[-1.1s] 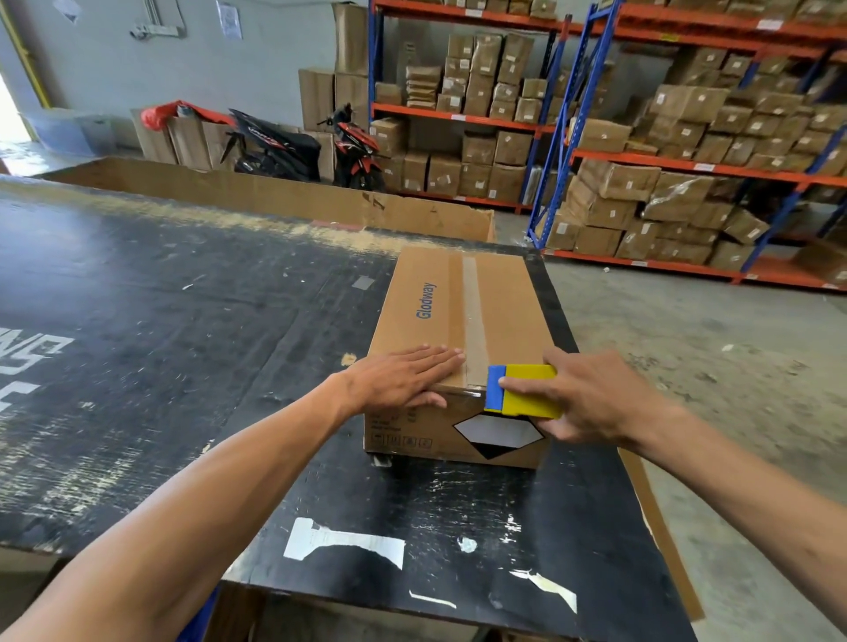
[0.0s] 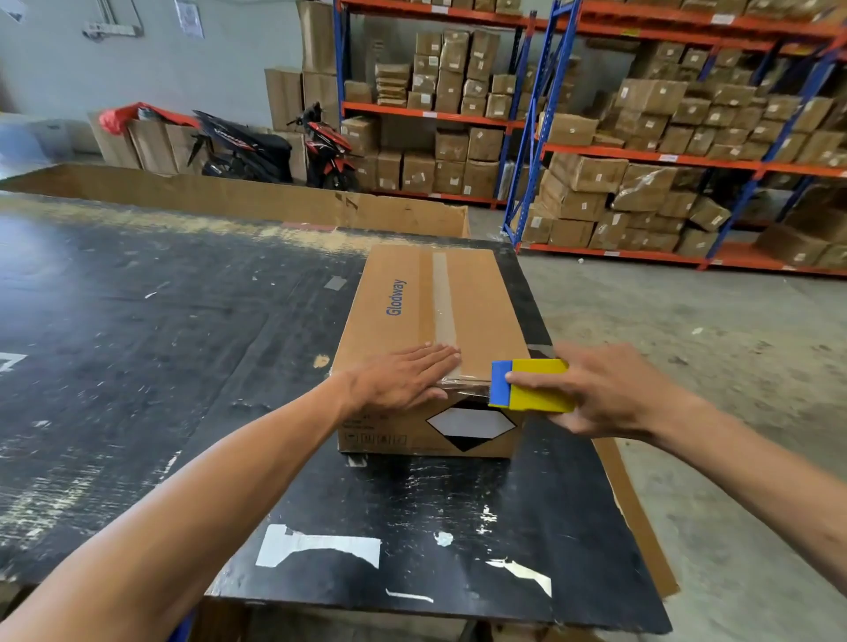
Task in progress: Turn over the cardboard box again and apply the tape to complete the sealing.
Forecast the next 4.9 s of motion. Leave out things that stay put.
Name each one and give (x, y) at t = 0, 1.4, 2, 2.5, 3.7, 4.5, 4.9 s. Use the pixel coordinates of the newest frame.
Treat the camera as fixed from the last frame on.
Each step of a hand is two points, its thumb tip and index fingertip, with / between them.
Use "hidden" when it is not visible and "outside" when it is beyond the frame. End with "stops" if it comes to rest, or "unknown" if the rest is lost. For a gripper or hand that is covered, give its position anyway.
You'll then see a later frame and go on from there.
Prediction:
brown Glodway cardboard box: (431, 342) (422, 337) stops
yellow and blue tape dispenser: (528, 385) (550, 392) (556, 401) (577, 399) (584, 385) (576, 443) (559, 454)
left hand: (446, 385)/(458, 347) (492, 397)/(500, 344) (494, 398)/(489, 359) (495, 399)/(504, 356) (530, 390)/(501, 344) (530, 372)/(497, 338) (532, 373)/(498, 338)
right hand: (548, 424)/(513, 384) (558, 426)/(526, 394) (566, 440)/(533, 390) (588, 445)/(555, 391) (595, 425)/(571, 383) (576, 411)/(590, 441) (574, 430)/(585, 457)

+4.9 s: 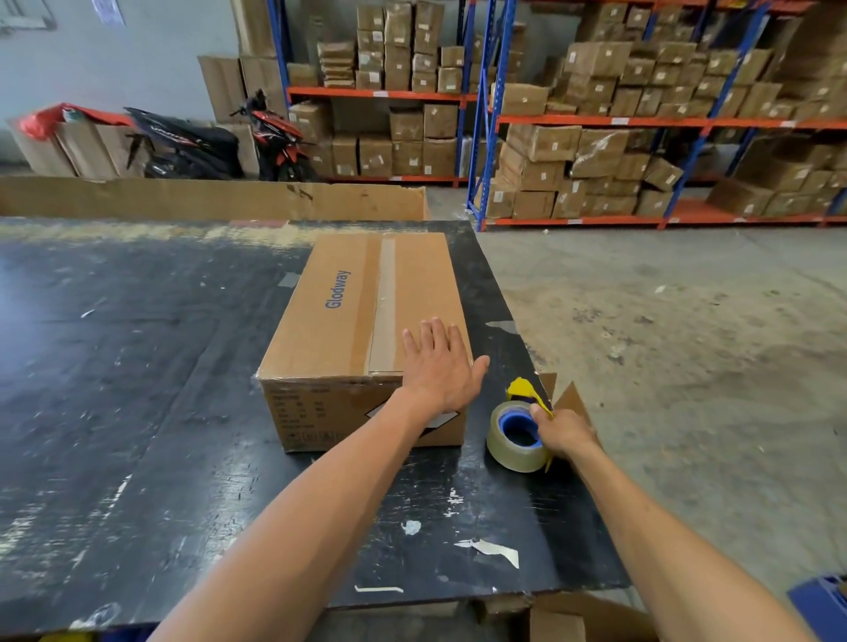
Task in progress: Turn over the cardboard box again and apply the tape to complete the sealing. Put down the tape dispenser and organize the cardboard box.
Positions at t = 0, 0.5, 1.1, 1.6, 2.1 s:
brown Glodway cardboard box: (369, 334) (354, 337) (334, 347) (331, 342) (336, 331)
yellow and blue tape dispenser: (520, 430) (502, 435) stops
left hand: (485, 354)/(450, 322) (451, 369)/(410, 329) (309, 392)/(280, 333) (280, 382)/(259, 319) (270, 364)/(263, 305)
right hand: (534, 404)/(549, 429) (427, 324)/(430, 333) (388, 321)/(397, 301) (403, 334)/(424, 306) (403, 350)/(430, 311)

